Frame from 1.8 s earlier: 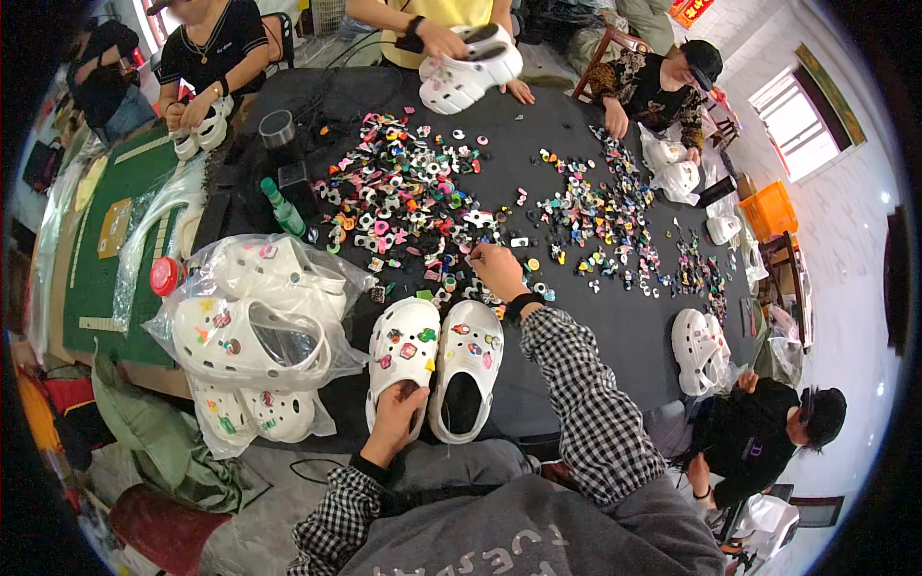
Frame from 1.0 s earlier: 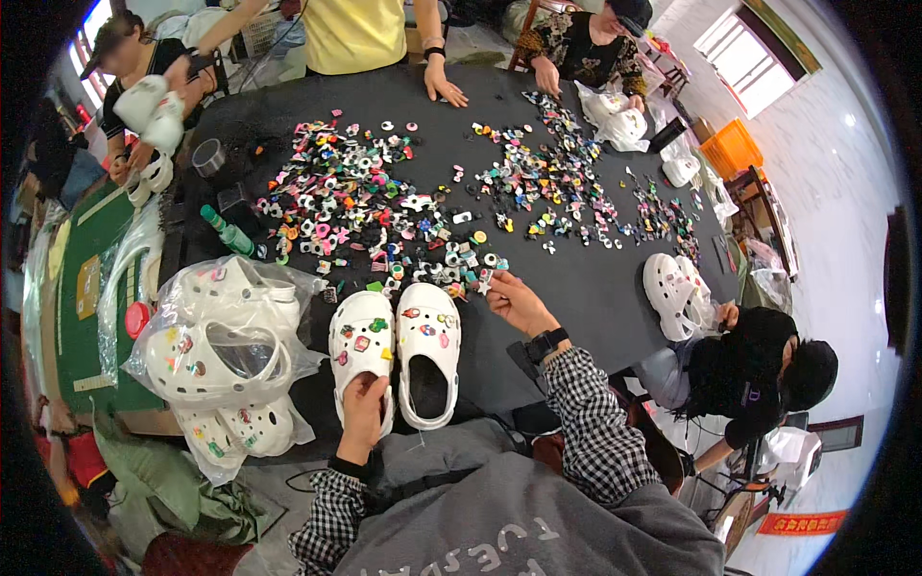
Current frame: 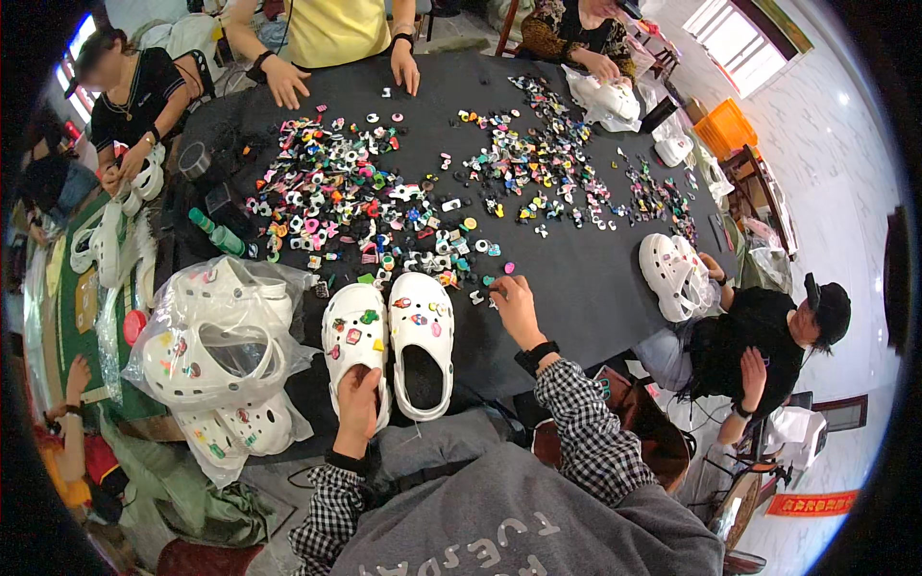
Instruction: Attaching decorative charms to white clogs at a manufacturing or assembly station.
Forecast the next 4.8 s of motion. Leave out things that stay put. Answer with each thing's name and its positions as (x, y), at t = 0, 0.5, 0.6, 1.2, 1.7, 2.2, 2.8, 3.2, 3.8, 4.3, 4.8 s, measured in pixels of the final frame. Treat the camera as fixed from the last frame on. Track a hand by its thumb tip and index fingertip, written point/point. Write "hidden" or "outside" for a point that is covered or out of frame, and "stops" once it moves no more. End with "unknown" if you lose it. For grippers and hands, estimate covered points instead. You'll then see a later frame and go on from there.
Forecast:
white star charm: (493, 300) (474, 291) (475, 284) (495, 302) stops
round yellow charm: (493, 207) (493, 207) (493, 207) (493, 207) (522, 216) (506, 248) (500, 264) (503, 275) (513, 286) (502, 286) (502, 287)
right hand: (492, 295)/(495, 285) (477, 291)/(478, 291) (476, 283)/(474, 284) (483, 260)/(474, 256) (519, 227)/(523, 210) (497, 250)/(504, 247) (513, 251)/(494, 258) (512, 260)/(495, 274) (520, 271)/(521, 278) (540, 272)/(537, 266) (505, 288)/(510, 284)

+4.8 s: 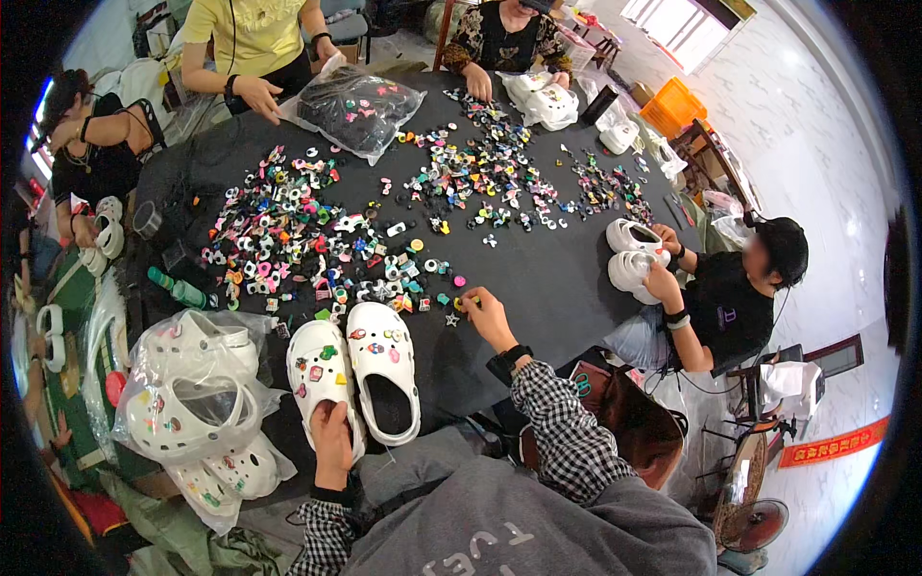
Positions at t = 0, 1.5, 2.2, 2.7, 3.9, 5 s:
white clog with green and red charms: (321, 380) (319, 380) (320, 380) (321, 382) (330, 403) (322, 387)
round yellow charm: (460, 302) (348, 354) (346, 348) (342, 355) hidden (410, 336)
left hand: (341, 403)/(339, 392) (333, 390)/(339, 387) (341, 387)/(342, 382) (344, 390)/(343, 380) (353, 390)/(361, 391) (365, 419)/(359, 395)
right hand: (462, 303)/(467, 299) (353, 359)/(343, 351) (344, 363)/(342, 353) (344, 367)/(343, 357) (347, 371)/(305, 350) (413, 336)/(408, 329)

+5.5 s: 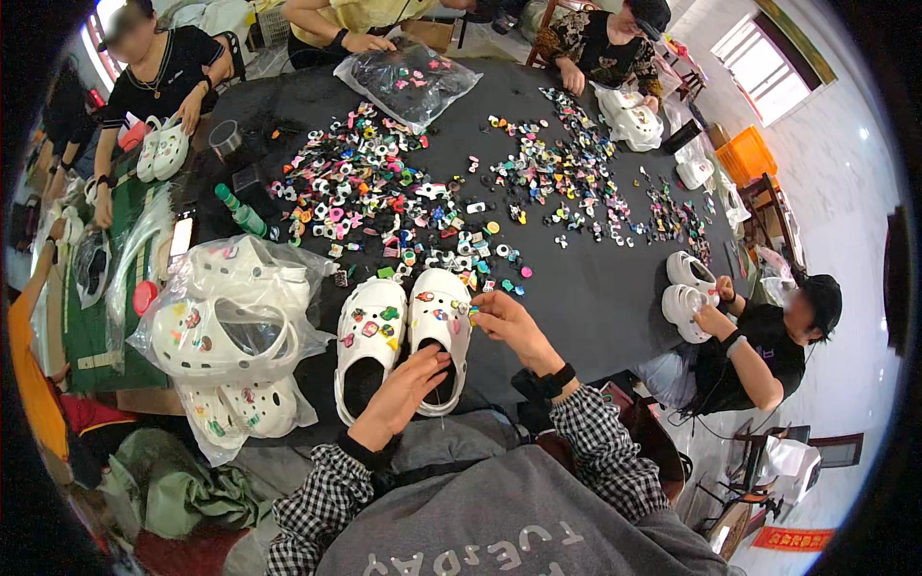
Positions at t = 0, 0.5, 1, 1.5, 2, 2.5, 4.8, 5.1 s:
white clog with green and red charms: (370, 341) (370, 341) (370, 341) (370, 341) (370, 341) (370, 341) (295, 484) (122, 317)
white clog with pink and orange charms: (438, 334) (439, 334) (444, 333) (445, 329) (452, 335) (448, 332) (476, 431) (229, 204)
round yellow charm: (474, 311) (462, 293) (446, 298) hidden hidden hidden hidden hidden
left hand: (432, 360)/(442, 348) (434, 344)/(448, 327) (440, 327)/(454, 320) (443, 325)/(456, 318) (450, 337)/(464, 332) (445, 326)/(455, 321) (358, 412)/(365, 390) (354, 437)/(352, 414)
right hand: (477, 314)/(472, 307) (468, 296)/(463, 291) (449, 301)/(451, 292) (444, 302)/(449, 295) (447, 314)/(438, 275) (443, 307)/(439, 267) (91, 430)/(347, 410) unknown

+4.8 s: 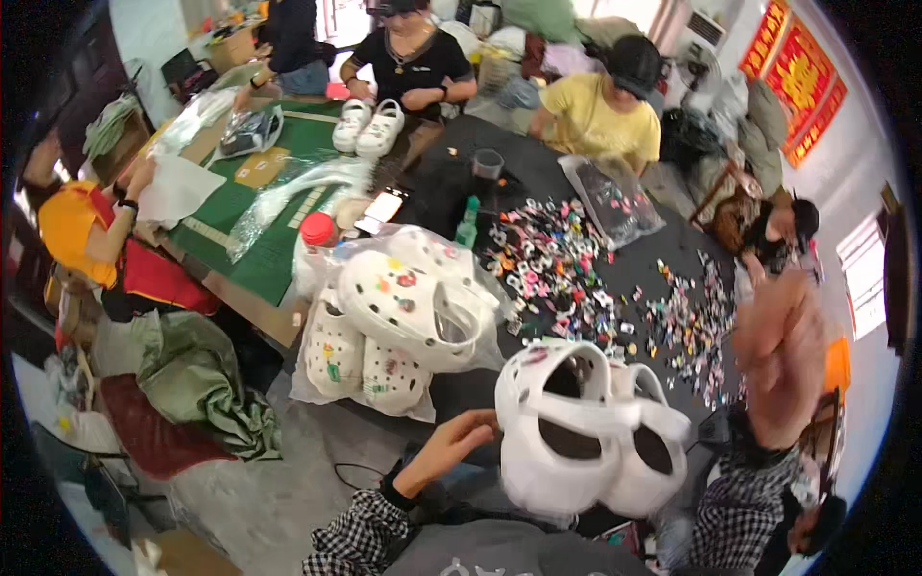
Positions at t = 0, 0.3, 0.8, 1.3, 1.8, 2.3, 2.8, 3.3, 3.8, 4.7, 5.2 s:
white clog with green and red charms: (555, 425) (371, 232) (254, 169) (219, 212) stops
white clog with pink and orange charms: (641, 439) (523, 224) (285, 197) (270, 196) stops
white clog with yellow star charm: (406, 302) (406, 302) (406, 302) (406, 302) (406, 302) (406, 302) (406, 302) (385, 305) (387, 300) (420, 300) (502, 417)
white clog with pink and dark charms: (436, 259) (436, 259) (436, 259) (436, 259) (436, 259) (436, 259) (436, 259) (428, 268) (423, 264) (476, 298) (478, 327)
clear plastic bag: (421, 292) (421, 292) (421, 292) (421, 292) (406, 288) (409, 292) (404, 296) (405, 294) (405, 295) (430, 299) (470, 368)
left hand: (484, 426)/(493, 412) (454, 446)/(458, 428) (403, 453)/(405, 438) (384, 384)/(394, 375) (426, 355)/(444, 365) (418, 365)/(422, 396) (412, 379)/(414, 405) (392, 367)/(399, 393) (427, 391)/(434, 406) (406, 392)/(430, 395) (340, 344)/(376, 341)
right hand: (783, 300)/(743, 330) outside (252, 159)/(265, 150) (500, 306)/(499, 316) (443, 363)/(444, 365) (453, 371)/(443, 378) (477, 335)/(469, 344) (494, 316)/(488, 322) (452, 303)/(466, 280) (482, 328)/(490, 321) (556, 369)/(548, 355)

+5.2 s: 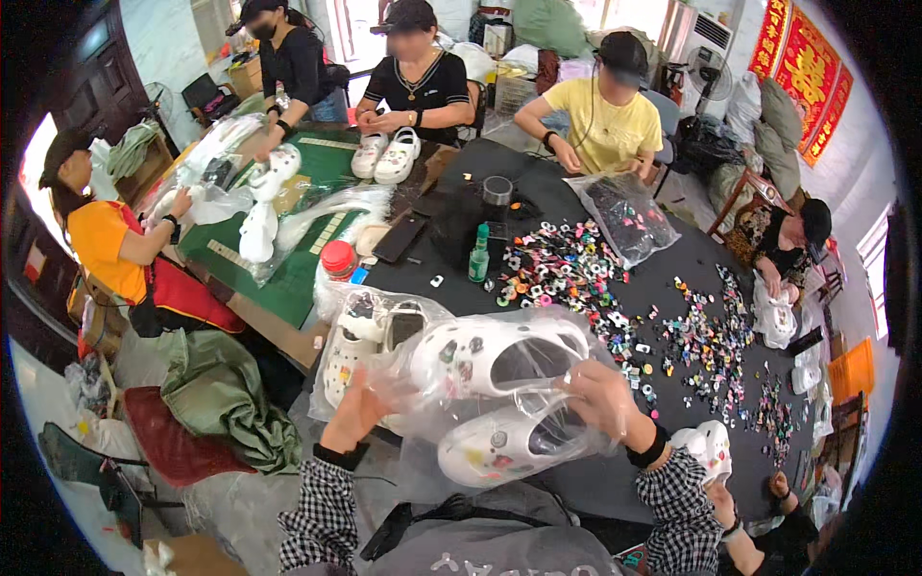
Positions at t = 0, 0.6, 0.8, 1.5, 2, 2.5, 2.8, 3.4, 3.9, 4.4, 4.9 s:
white clog with yellow star charm: (511, 444) (593, 432) (577, 439) (650, 499) (566, 454) (511, 403) (495, 395) (505, 396) (507, 397) (490, 412) (505, 394)
white clog with pink and dark charms: (497, 356) (620, 375) (604, 387) (684, 472) (602, 449) (560, 416) stops
clear plastic bag: (483, 396) (307, 299) (225, 195) (365, 186) (365, 186) (365, 186) hidden hidden hidden hidden hidden
pair of white clogs with charms: (703, 452) (703, 452) (703, 452) (703, 452) (703, 452) (703, 452) (703, 452) (687, 476) (680, 468) (548, 354) (282, 231)
left hand: (364, 368)/(399, 366) (216, 287)/(219, 269) (197, 235)/(183, 219) (550, 411)/(552, 414) (558, 337)/(561, 329) (503, 371)/(507, 346) (485, 380)/(488, 354) (470, 405)/(473, 385) (486, 412)/(486, 393) (478, 447)/(483, 429) (382, 472)/(387, 450)
right hand: (569, 398)/(561, 385) (645, 422)/(651, 406) (636, 430)/(643, 417) (682, 541)/(681, 534) (587, 488)/(591, 485) (525, 440)/(538, 432) (617, 470)/(629, 459) (688, 488)/(695, 488) (693, 478)/(704, 459) (569, 361)/(558, 333) (272, 216)/(281, 218)

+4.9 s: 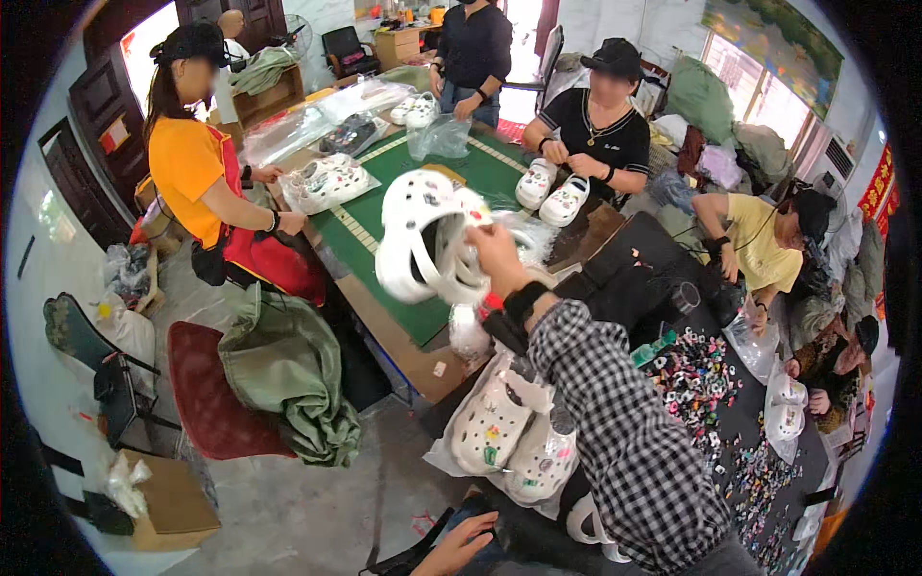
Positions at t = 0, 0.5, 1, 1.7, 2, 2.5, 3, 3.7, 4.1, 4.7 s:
pair of white clogs with charms: (432, 238) (494, 235) stops
small pink charm: hidden hidden hidden (703, 520) (676, 503) (657, 477) (657, 481) stops
left hand: (494, 541)/(499, 517) (525, 540)/(532, 518) (598, 560)/(608, 546) (638, 530)/(646, 519) (652, 544)/(659, 530) (642, 531)/(641, 519) (657, 498)/(662, 496) (643, 514)/(650, 513) stops
right hand: (461, 235)/(464, 239) (716, 451)/(702, 412) unknown

